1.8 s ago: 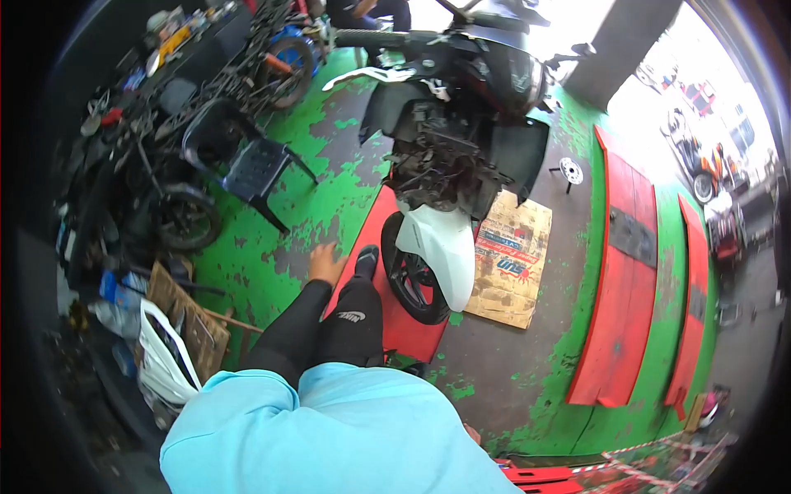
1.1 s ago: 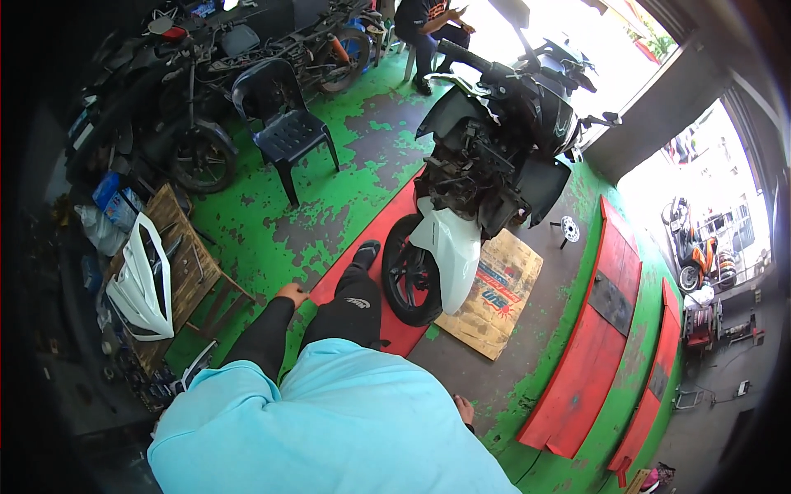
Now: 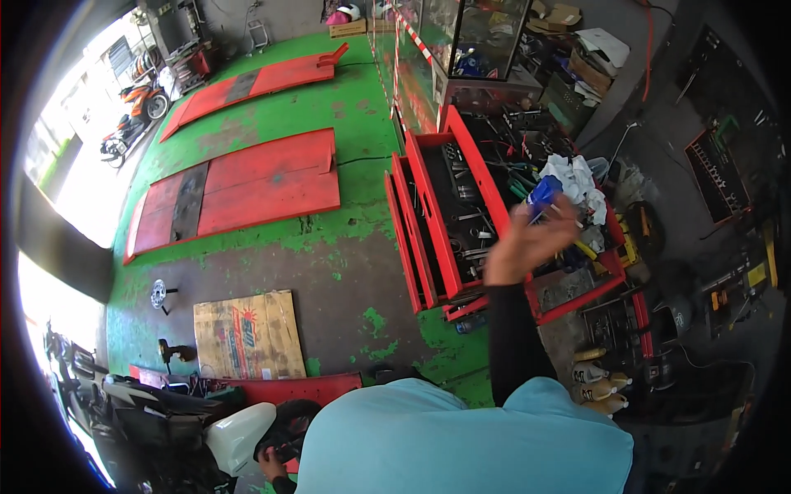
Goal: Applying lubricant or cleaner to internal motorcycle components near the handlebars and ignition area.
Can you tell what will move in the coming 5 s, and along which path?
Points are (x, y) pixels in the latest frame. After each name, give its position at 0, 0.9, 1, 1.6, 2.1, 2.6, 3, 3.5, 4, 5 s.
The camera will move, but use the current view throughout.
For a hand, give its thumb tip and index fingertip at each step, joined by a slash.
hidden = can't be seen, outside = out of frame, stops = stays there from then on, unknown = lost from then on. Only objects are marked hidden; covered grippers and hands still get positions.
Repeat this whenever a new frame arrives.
blue aerosol spray can: (534, 204) (304, 359) (312, 357) (514, 318) (521, 312) (377, 285) (234, 318) (230, 387) (237, 416) hidden
blue plastic cap: (548, 188) (282, 344) (286, 344) (430, 223) (529, 219) hidden hidden hidden hidden hidden
left hand: (269, 447)/(264, 443) (302, 341)/(278, 314) (303, 333)/(290, 321) (435, 218)/(435, 202) (516, 239)/(522, 207) (286, 378)/(274, 364) (297, 482)/(286, 480) (301, 484)/(289, 487) (257, 446)/(249, 436) outside
right hand: (506, 206)/(543, 200) (308, 367)/(295, 325) (316, 369)/(304, 327) (508, 330)/(510, 280) (504, 336)/(521, 290) (390, 272)/(350, 265) (280, 265)/(235, 294) (229, 341)/(218, 347) (226, 390)/(234, 384) outside

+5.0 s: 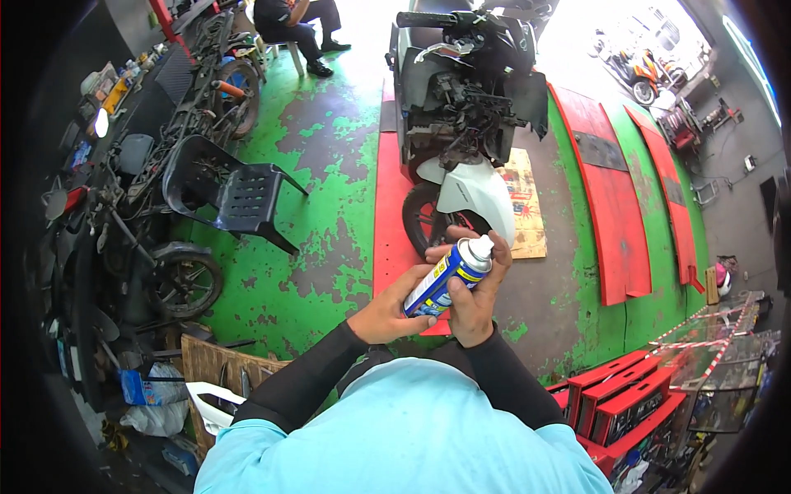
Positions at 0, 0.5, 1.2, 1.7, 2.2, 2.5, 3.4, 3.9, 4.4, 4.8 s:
blue aerosol spray can: (447, 279) (494, 264) (526, 231) (463, 191) (452, 134) (448, 128) stops
left hand: (438, 324)/(440, 276) (468, 304)/(469, 258) (437, 136)/(438, 129) (450, 128)/(451, 115) (454, 132)/(453, 126) (456, 132)/(454, 128) (457, 133)/(450, 122) (452, 128)/(450, 126) stops
right hand: (450, 281)/(495, 227) (492, 255)/(540, 225) (538, 223)/(568, 201) (460, 183)/(489, 159) (446, 138)/(456, 114) (443, 130)/(452, 109) stops

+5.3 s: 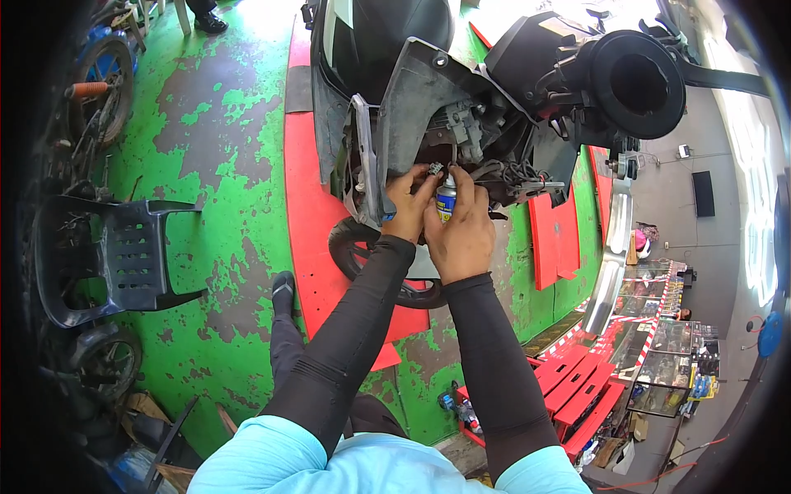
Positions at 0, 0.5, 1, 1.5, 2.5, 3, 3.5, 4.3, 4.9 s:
blue aerosol spray can: (446, 201) (447, 212) (447, 210) (445, 208) (444, 207) (462, 232) (469, 339) (463, 351) (480, 354)
left hand: (436, 180)/(428, 170) (437, 178)/(426, 170) (436, 180)/(427, 171) (436, 180)/(428, 168) (435, 179)/(428, 169) (435, 177)/(428, 167) (438, 175)/(429, 159) (441, 168)/(439, 158) (452, 165)/(452, 152)
right hand: (433, 199)/(456, 171) (435, 210)/(466, 173) (432, 206)/(458, 169) (433, 206)/(457, 171) (432, 205)/(459, 172) (450, 227)/(479, 196) (460, 332)/(489, 310) (455, 347)/(479, 324) (467, 349)/(491, 326)

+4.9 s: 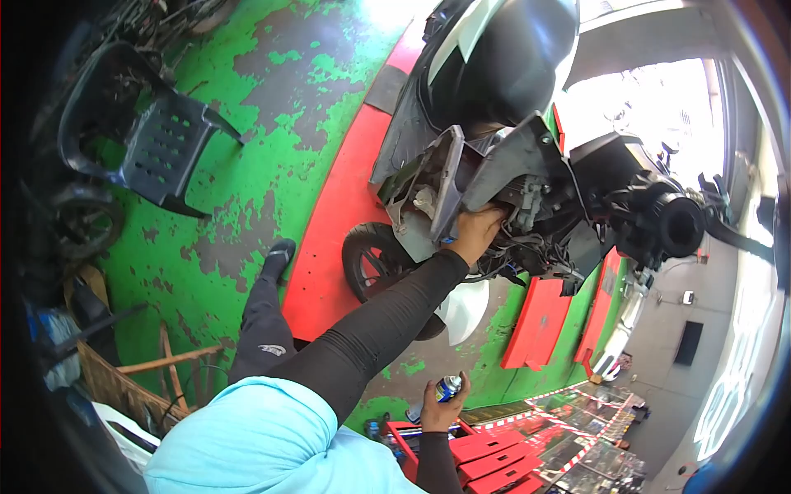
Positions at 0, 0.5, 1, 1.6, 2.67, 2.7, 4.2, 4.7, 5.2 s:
blue aerosol spray can: (441, 394) (433, 392) (429, 391) (425, 388) (420, 391) (421, 391) (430, 405) stops
right hand: (431, 385)/(462, 374) (424, 383)/(454, 371) (419, 382)/(449, 371) (415, 379)/(444, 368) (410, 382)/(441, 372) (409, 382)/(440, 372) (424, 394)/(454, 385) stops

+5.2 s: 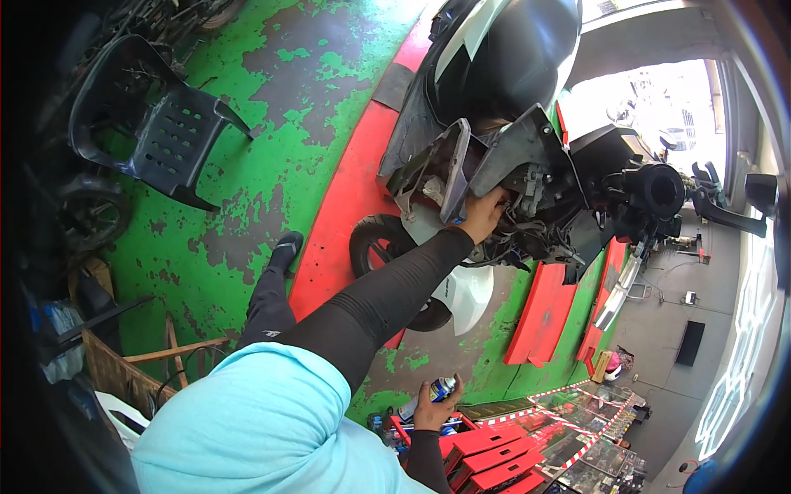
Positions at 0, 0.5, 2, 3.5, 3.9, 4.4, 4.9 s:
right hand: (426, 386)/(457, 378) (424, 384)/(454, 375) (414, 383)/(447, 376) stops

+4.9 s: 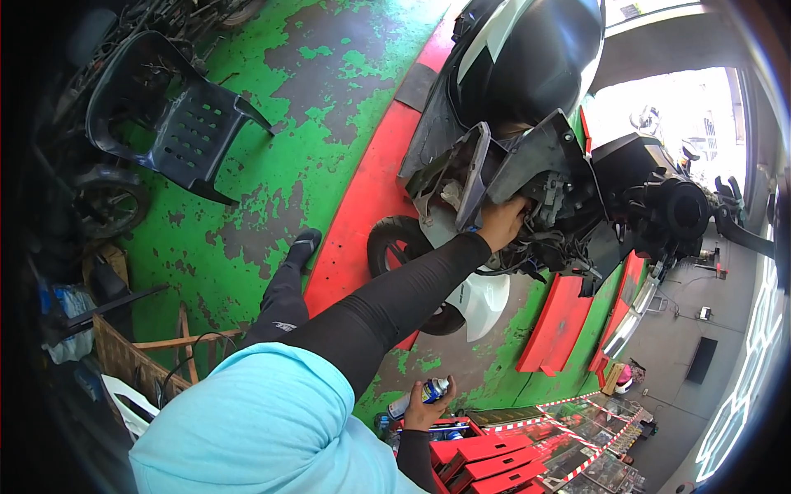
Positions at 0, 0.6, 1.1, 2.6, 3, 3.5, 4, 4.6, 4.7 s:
blue aerosol spray can: (424, 395) (434, 396) (437, 396) (433, 387) (451, 387) (503, 319) (518, 261) (505, 241) (508, 241)
small electrical wire connector: hidden hidden hidden hidden hidden hidden (508, 212) (495, 198) (497, 198)
left hand: (521, 218)/(525, 206) (520, 214)/(521, 202) (524, 219)/(524, 211) (528, 222)/(532, 208) (518, 220)/(520, 202) (507, 215)/(508, 203) (501, 216)/(498, 201) (494, 204)/(492, 190) (495, 203)/(491, 189)
right hand: (418, 385)/(451, 378) (430, 386)/(463, 380) (432, 386)/(463, 379) (426, 379)/(459, 369) (443, 377)/(478, 368) (493, 308)/(540, 295) (504, 257)/(537, 244) (500, 238)/(531, 229) (501, 240)/(532, 228)

